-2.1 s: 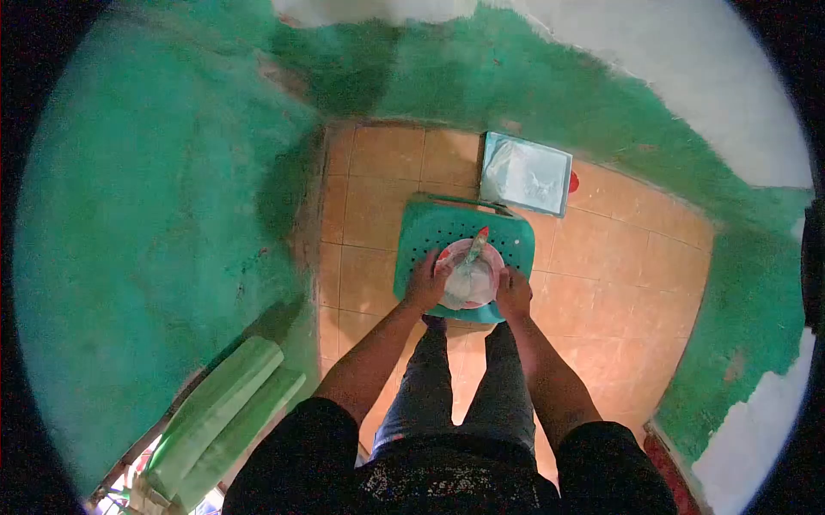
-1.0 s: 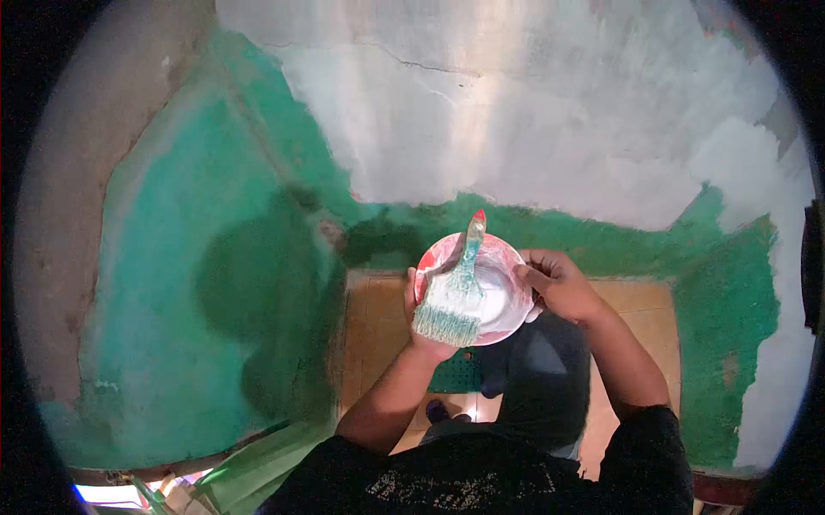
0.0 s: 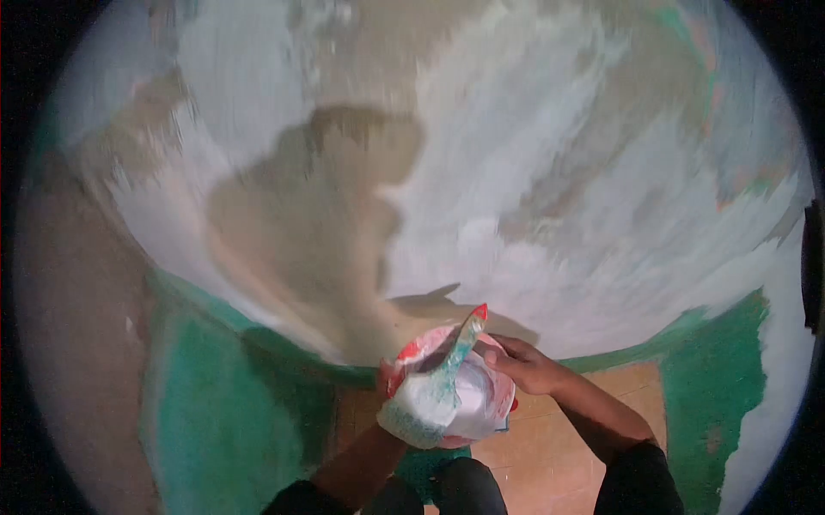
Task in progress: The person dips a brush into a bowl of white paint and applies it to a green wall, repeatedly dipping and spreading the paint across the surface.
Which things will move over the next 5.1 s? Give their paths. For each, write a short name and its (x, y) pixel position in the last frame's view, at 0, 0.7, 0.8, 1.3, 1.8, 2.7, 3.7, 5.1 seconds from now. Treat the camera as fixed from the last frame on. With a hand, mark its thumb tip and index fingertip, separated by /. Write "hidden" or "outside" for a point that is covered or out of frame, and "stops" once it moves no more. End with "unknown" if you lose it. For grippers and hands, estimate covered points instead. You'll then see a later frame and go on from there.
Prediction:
red paint bowl: (451, 384) (431, 387) (430, 386) (434, 394) (422, 411) (393, 428) (388, 412) (421, 360)
paintbrush with red-tipped handle: (436, 382) (436, 369) (432, 369) (459, 429) (624, 406) (449, 481) (405, 454) (627, 270)
left hand: (385, 356)/(456, 343) (352, 325)/(459, 329) (343, 317)/(459, 324) (336, 317)/(452, 333) (346, 337)/(436, 355) (309, 345)/(424, 363) (314, 341)/(396, 357) (298, 310)/(434, 295)
right hand: (485, 356)/(465, 340) (489, 299)/(472, 309) (489, 296)/(471, 306) (482, 395)/(492, 404) (701, 413)/(648, 389) outside/(420, 454) (367, 489)/(394, 431) (663, 265)/(630, 250)

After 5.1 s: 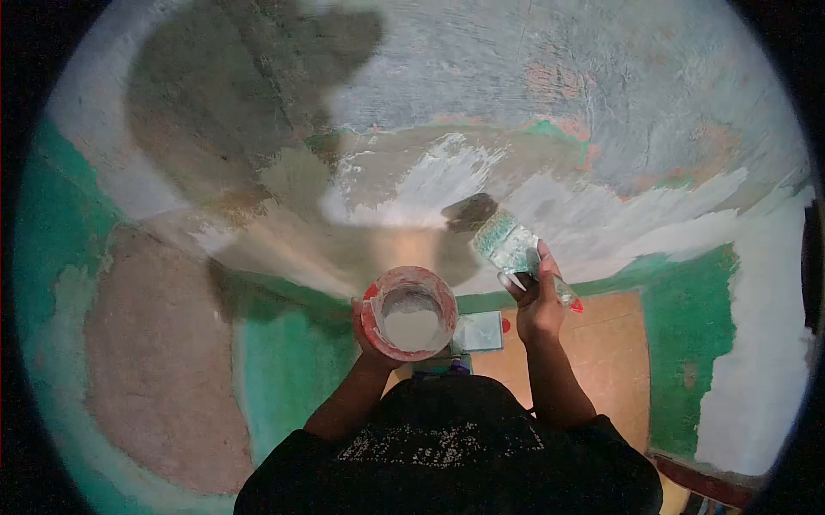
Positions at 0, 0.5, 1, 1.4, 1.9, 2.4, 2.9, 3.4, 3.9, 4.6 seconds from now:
red paint bowl: (409, 313) (386, 327) (374, 328) (372, 325) (376, 323) (374, 322) (376, 327) stops
paintbrush with red-tipped handle: (526, 260) (509, 215) (479, 248) (470, 232) (478, 226) (478, 217) (493, 212) (506, 204) (502, 233) (492, 228)
left hand: (349, 298)/(412, 279) (329, 316)/(381, 289) (314, 315)/(379, 289) (316, 311)/(375, 287) (318, 307)/(377, 287) (318, 306)/(369, 285) (319, 312)/(378, 289) (314, 318)/(369, 291) stops
right hand: (545, 262)/(536, 243) (500, 224)/(509, 193) (476, 254)/(470, 226) (472, 252)/(458, 221) (473, 233)/(471, 206) (474, 229)/(473, 206) (491, 218)/(499, 194) (504, 209)/(517, 182) (494, 234)/(508, 207) (488, 235)/(497, 209)

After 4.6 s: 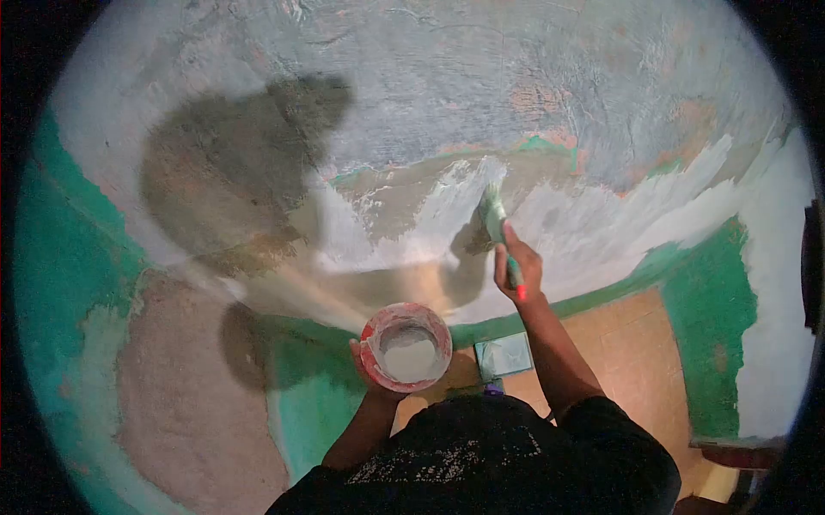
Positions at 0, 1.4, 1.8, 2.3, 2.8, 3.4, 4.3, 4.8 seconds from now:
paintbrush with red-tipped handle: (504, 241) (494, 281) (516, 253) (502, 254) (504, 249) (504, 251) (500, 265) (493, 272)
left hand: (348, 341)/(400, 312) (349, 338)/(399, 308) (354, 334)/(404, 306) (341, 340)/(383, 311) unknown
right hand: (501, 247)/(506, 222) (491, 286)/(494, 265) (515, 250)/(519, 229) (499, 259)/(505, 237) (502, 256)/(508, 229) (503, 254)/(508, 232) (497, 273)/(502, 251) (490, 280)/(497, 257)

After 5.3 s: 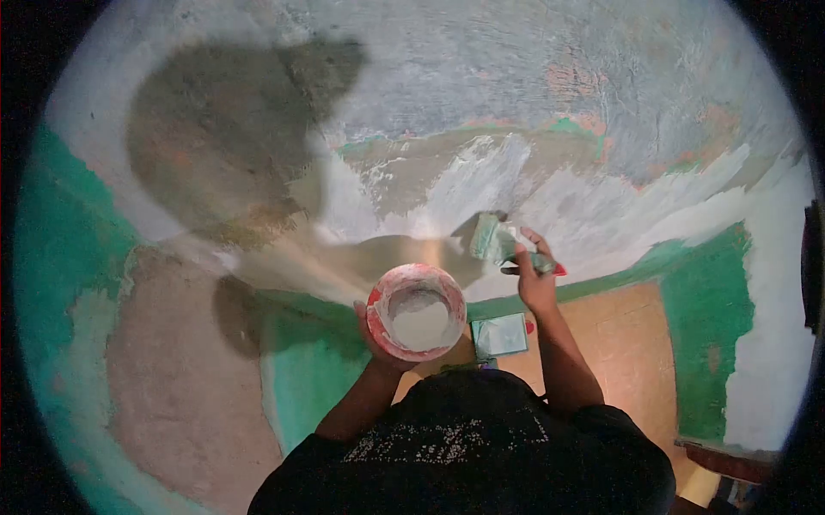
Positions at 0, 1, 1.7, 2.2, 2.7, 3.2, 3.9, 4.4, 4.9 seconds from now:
red paint bowl: (416, 312) (427, 314) (428, 318) (426, 320) (431, 320) (420, 318) (410, 322) (400, 322) (398, 323)
paintbrush with red-tipped handle: (513, 248) (446, 303) (438, 318) (455, 312) (447, 322) (512, 274) (531, 281) (496, 259) (504, 255)
left hand: (357, 301)/(413, 276) (364, 290)/(435, 280) (365, 295)/(433, 283) (366, 296)/(427, 283) (367, 297)/(438, 283) (359, 299)/(427, 282) (351, 315)/(414, 289) (340, 312)/(398, 285) (340, 316)/(392, 288)
right hand: (518, 247)/(521, 232) (435, 321)/(439, 301) (429, 333)/(445, 321) (442, 329)/(447, 311) (445, 333)/(447, 320) (500, 276)/(500, 244) (540, 270)/(527, 262) (489, 253)/(488, 236) (499, 247)/(503, 227)

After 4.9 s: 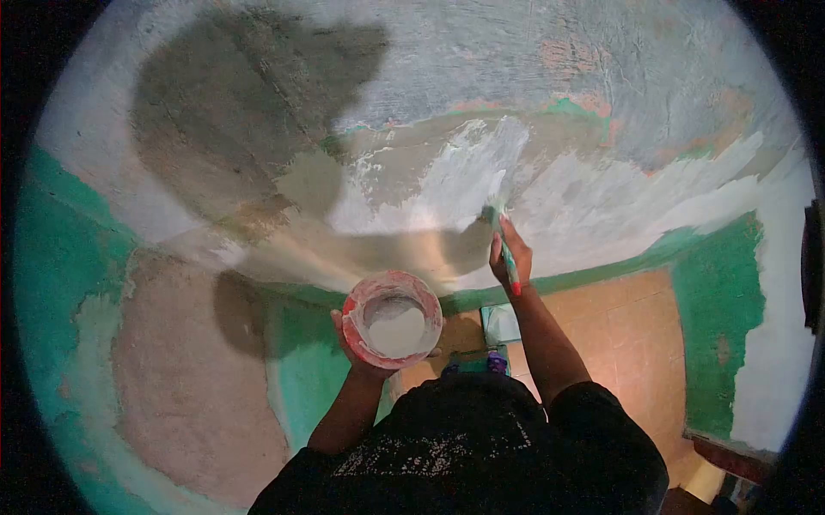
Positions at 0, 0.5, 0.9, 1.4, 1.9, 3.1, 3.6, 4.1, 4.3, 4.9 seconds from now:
red paint bowl: (392, 319) (398, 322) (408, 325) (411, 327) (409, 323) (416, 330) (422, 330) stops
paintbrush with red-tipped handle: (505, 246) (496, 253) (498, 253) (507, 254) (539, 216) (533, 235) (524, 244) (515, 246) stops
left hand: (332, 314)/(386, 283) (338, 316)/(393, 285) (347, 316)/(409, 292) (351, 316)/(412, 291) (348, 312)/(405, 282) (353, 318)/(416, 291) (362, 317)/(421, 291) (364, 309)/(429, 286) (360, 308)/(426, 280) (354, 318)/(416, 286)
right hand: (500, 237)/(504, 216) (489, 244)/(489, 223) (489, 251)/(487, 230) (501, 241)/(504, 223) (534, 199)/(540, 182) (527, 226)/(536, 206) (516, 237)/(522, 218) (509, 241)/(516, 223) (508, 240)/(511, 225) (511, 247)/(515, 230)

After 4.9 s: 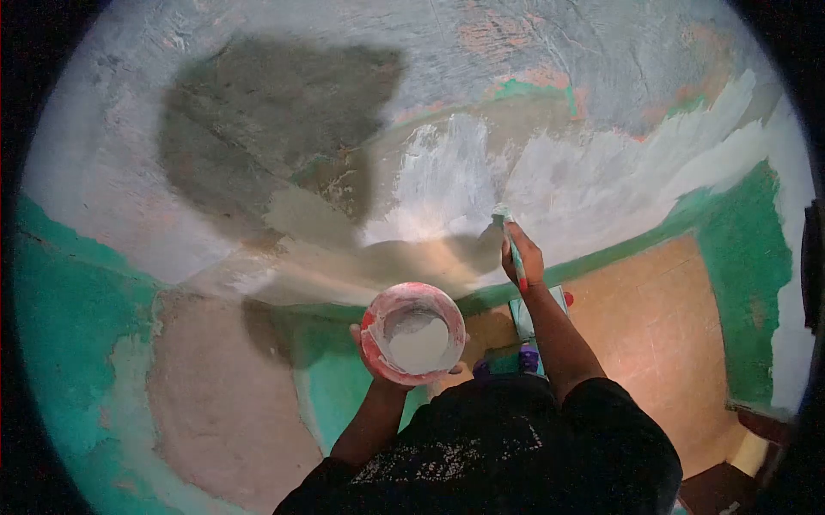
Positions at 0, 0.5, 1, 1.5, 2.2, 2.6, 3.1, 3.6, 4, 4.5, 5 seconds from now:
red paint bowl: (412, 333) (414, 329) (417, 325) (417, 324) (420, 324) (418, 331) (422, 334) (429, 327) (434, 324) (440, 323) (417, 322)
paintbrush with red-tipped handle: (512, 246) (517, 255) (516, 257) (505, 258) (482, 255) (480, 252) (521, 220) (518, 223) (540, 212) (419, 323) (419, 315)
left hand: (347, 333)/(400, 297) (347, 332)/(404, 294) (359, 323)/(422, 291) (354, 320)/(416, 289) (359, 317)/(421, 289) (359, 322)/(419, 295) (361, 324)/(423, 295) (365, 320)/(419, 288) (360, 320)/(424, 285) (364, 308)/(436, 283) (347, 307)/(422, 280)
right hand: (506, 242)/(507, 224) (511, 254)/(507, 238) (512, 256)/(510, 240) (499, 258)/(502, 238) (474, 247)/(471, 227) (474, 242)/(473, 222) (512, 201)/(514, 181) (507, 205)/(510, 186) (524, 207)/(533, 186) (423, 353)/(423, 313) (422, 340)/(426, 308)

